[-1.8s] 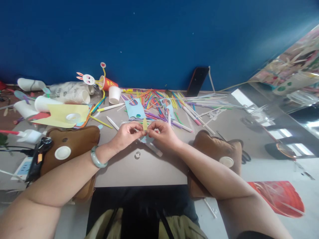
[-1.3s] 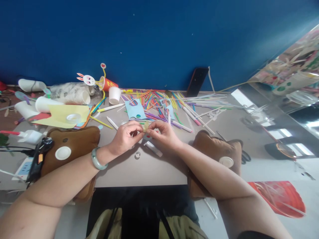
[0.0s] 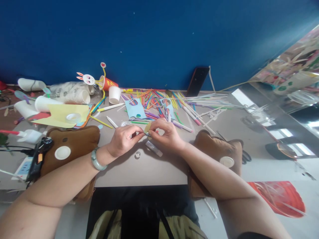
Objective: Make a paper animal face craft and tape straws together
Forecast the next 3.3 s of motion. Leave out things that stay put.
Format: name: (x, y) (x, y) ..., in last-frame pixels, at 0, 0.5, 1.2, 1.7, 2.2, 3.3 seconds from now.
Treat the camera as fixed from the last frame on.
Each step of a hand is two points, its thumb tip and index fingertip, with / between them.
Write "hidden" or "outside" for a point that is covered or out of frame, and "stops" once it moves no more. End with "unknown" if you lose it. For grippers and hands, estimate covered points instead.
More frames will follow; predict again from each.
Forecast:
black hot glue gun: (38, 159) (38, 159) (38, 159) (38, 159) (38, 159) (50, 100)
small yellow paper ear cutout: (148, 127) (147, 129) (137, 120) hidden hidden hidden
left hand: (144, 134)/(142, 134) (144, 134)/(145, 132) (139, 125)/(135, 127) (142, 131)/(143, 133) (142, 127)/(140, 128) unknown
right hand: (150, 130)/(151, 134) (149, 131)/(149, 135) (159, 119)/(159, 117) (157, 113)/(157, 113) (37, 179)/(43, 178) (25, 144)/(36, 117)

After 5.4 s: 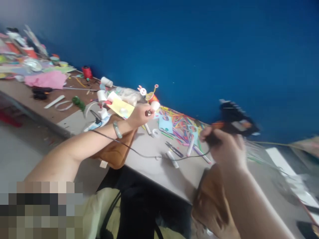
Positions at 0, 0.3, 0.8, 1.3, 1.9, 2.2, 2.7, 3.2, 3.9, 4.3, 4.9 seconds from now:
black hot glue gun: hidden (204, 136) (183, 144) (183, 145) (181, 145) (180, 144) (181, 143) (183, 143) (185, 141) (188, 141) (185, 148)
light blue paper face circle: hidden hidden hidden hidden hidden hidden (164, 143) (164, 143) (170, 148) (170, 139) (169, 135)
left hand: (154, 113)/(152, 115) (168, 129)/(167, 131) (166, 137)/(164, 138) (166, 138)/(165, 138) (166, 137)/(165, 138) (165, 140)/(162, 141) (165, 141)/(161, 142) (165, 141)/(162, 140) (173, 145)/(168, 145) (165, 138)/(167, 139) (165, 138)/(167, 139)

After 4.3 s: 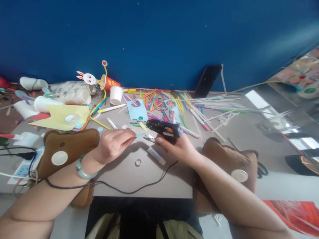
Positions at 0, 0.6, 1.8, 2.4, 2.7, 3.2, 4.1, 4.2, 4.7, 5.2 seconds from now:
black hot glue gun: (163, 129) (162, 141) stops
light blue paper face circle: (140, 136) (136, 133) stops
right hand: (156, 138)/(158, 140) (158, 152)/(155, 150) (157, 153)/(155, 151) (158, 150)/(154, 147) (157, 151)/(155, 151) (157, 151)/(154, 149) (158, 150)/(156, 149) (158, 150)/(156, 149) (158, 149)/(155, 145) (157, 151)/(159, 153)

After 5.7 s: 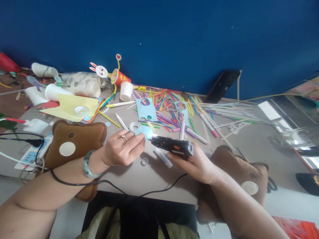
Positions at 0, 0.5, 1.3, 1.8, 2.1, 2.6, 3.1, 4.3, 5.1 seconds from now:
black hot glue gun: (171, 145) (170, 147) (175, 143) (174, 142) (173, 142) (175, 142) (178, 133) (173, 139) (171, 141)
right hand: (167, 154)/(168, 157) (166, 154)/(167, 157) (171, 151)/(172, 157) (170, 150)/(173, 164) (169, 150)/(177, 166) (170, 149)/(178, 163) (175, 138)/(166, 150) (170, 145)/(175, 163) (168, 149)/(172, 161)

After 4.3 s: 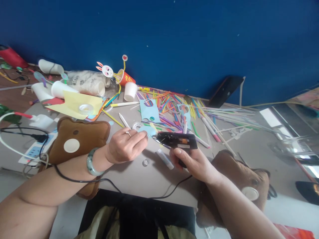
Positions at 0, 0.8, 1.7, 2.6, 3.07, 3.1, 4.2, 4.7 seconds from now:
black hot glue gun: (177, 141) (175, 143) (175, 143) (177, 143) (176, 145) (177, 144) (184, 140) (177, 144)

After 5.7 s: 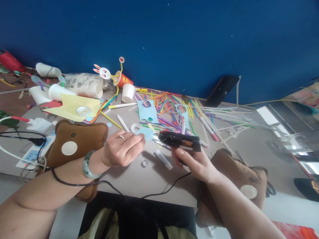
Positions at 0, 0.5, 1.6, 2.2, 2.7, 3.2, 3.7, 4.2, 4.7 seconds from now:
black hot glue gun: (179, 141) (178, 141) (176, 142) (180, 139) (177, 145) (175, 144) (175, 148) (177, 140) (177, 133)
left hand: (142, 140)/(144, 143) (142, 141)/(143, 144) (141, 141)/(143, 144) (142, 142)/(144, 144) (142, 142)/(144, 146) (142, 143)/(144, 146) (142, 142)/(144, 145) (141, 142)/(143, 144) (140, 132)/(138, 135)
right hand: (177, 147)/(178, 158) (174, 149)/(176, 157) (173, 149)/(175, 157) (176, 148)/(177, 158) (176, 153)/(173, 158) (174, 151)/(174, 158) (171, 157)/(170, 161) (174, 147)/(175, 154) (173, 139)/(178, 138)

